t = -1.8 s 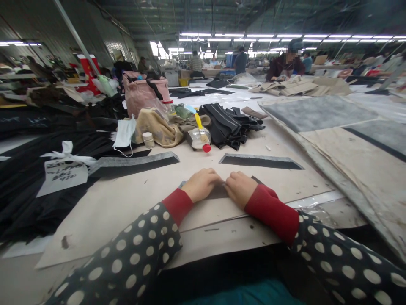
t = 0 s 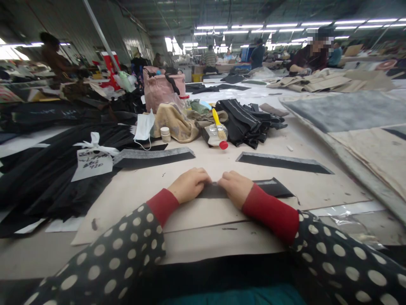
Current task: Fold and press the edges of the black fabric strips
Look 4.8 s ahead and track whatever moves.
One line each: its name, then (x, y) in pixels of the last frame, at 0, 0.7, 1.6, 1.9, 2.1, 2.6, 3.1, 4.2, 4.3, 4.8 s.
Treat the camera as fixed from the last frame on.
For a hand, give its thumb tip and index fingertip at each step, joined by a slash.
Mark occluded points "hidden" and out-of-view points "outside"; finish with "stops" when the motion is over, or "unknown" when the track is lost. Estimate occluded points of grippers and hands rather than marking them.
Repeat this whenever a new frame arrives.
black fabric strip with grey edge: (222, 190) (230, 190) (256, 227) stops
left hand: (201, 183)/(212, 185) (207, 190)/(213, 180) (215, 179)/(219, 162) (214, 177)/(219, 173) (212, 176)/(218, 175) (212, 176)/(219, 178) (210, 176)/(216, 176) (223, 181)/(229, 181) (224, 181)/(228, 183) (229, 181)/(229, 176)
right hand: (225, 186)/(221, 189) (255, 190)/(246, 186) (228, 179)/(224, 176) (230, 179)/(222, 175) (229, 178)/(221, 175) (230, 178)/(222, 178) (230, 180)/(221, 181) (237, 177)/(229, 179) (237, 178)/(230, 181) (236, 174)/(233, 176)

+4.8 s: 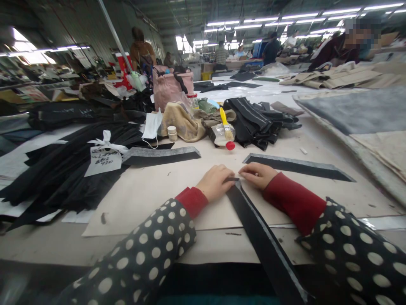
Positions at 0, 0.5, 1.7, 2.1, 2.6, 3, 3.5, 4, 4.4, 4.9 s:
black fabric strip with grey edge: (261, 236) (261, 233) (267, 234) (266, 233) (246, 196) (261, 114) (243, 113) hidden hidden hidden
black fabric strip with grey edge: (298, 167) (298, 167) (298, 167) (298, 167) (298, 167) (298, 167) (298, 167) (300, 168) (299, 168) (248, 192)
left hand: (234, 184)/(235, 179) (233, 179)/(235, 181) (235, 177)/(232, 182) (236, 180)/(235, 183) (211, 157)/(210, 162) (183, 147)/(184, 145) (191, 158)/(194, 159) (199, 157)/(202, 156) (200, 159)/(203, 158) (195, 160)/(197, 157)
right hand: (242, 177)/(239, 178) (238, 179)/(241, 183) (235, 184)/(238, 189) (236, 184)/(238, 187) (241, 193)/(242, 198) (275, 120)/(270, 116) (244, 118)/(244, 110) (262, 166)/(263, 167) (266, 168)/(260, 167) (214, 212)/(214, 212)

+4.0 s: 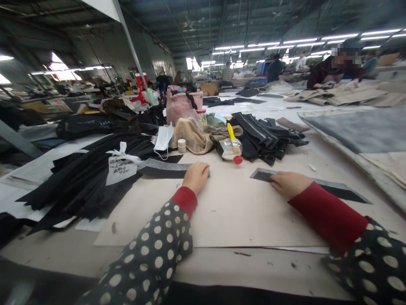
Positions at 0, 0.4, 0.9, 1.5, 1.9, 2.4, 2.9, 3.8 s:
black fabric strip with grey edge: (311, 186) (310, 186) (258, 208) (255, 209) (255, 209) (263, 210) (258, 207) (261, 207)
left hand: (208, 169)/(210, 169) (209, 171)/(212, 170) (204, 172)/(205, 169) (208, 172)/(211, 170) (208, 173)/(212, 171) (214, 194)/(223, 188) (212, 203)/(223, 198) (219, 209)/(221, 211)
right hand: (271, 181)/(272, 182) (275, 183)/(269, 183) (223, 228)/(222, 227) (290, 199)/(280, 192) (269, 210)/(258, 201) (208, 241)/(211, 209) (280, 236)/(282, 215) (217, 233)/(222, 203)

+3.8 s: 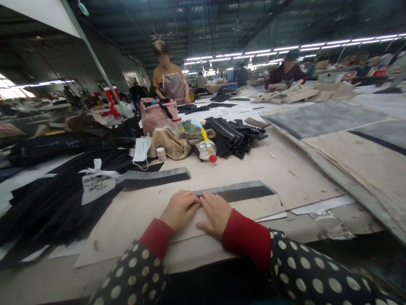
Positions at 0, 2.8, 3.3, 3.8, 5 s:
left hand: (199, 204)/(201, 205) (156, 117)/(153, 119) (150, 114)/(150, 107) (174, 211)/(184, 200) (164, 237)/(170, 233)

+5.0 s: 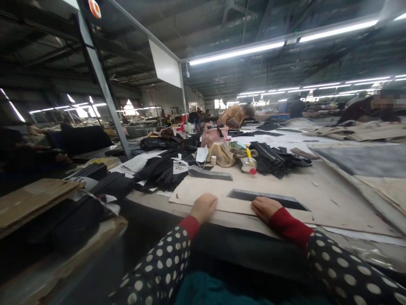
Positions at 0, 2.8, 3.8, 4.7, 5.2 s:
blue long-handled brush: hidden (210, 111) (250, 201) (280, 213) (298, 221)
left hand: (215, 202)/(217, 203) (241, 181)/(245, 180) (273, 230)/(272, 229) (234, 198)/(234, 199) (233, 198)/(235, 197)
right hand: (252, 206)/(253, 209) (226, 103)/(226, 103) (272, 230)/(262, 206) unknown

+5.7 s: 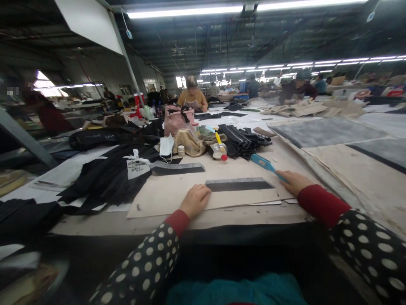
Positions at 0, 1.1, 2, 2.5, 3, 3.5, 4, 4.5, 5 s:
black fabric strip with grey edge: (178, 168) (178, 168) (171, 169) (137, 156) (174, 169) (223, 186) (238, 183) (235, 185) (234, 184)
left hand: (209, 198)/(212, 196) (201, 173)/(201, 172) (193, 165)/(194, 167) (112, 138)/(118, 136) unknown
right hand: (284, 180)/(277, 172) (210, 175)/(205, 174) (198, 171)/(198, 173) (195, 173)/(197, 174) (196, 159)/(194, 171) (241, 177)/(240, 180) (262, 180)/(258, 179) unknown

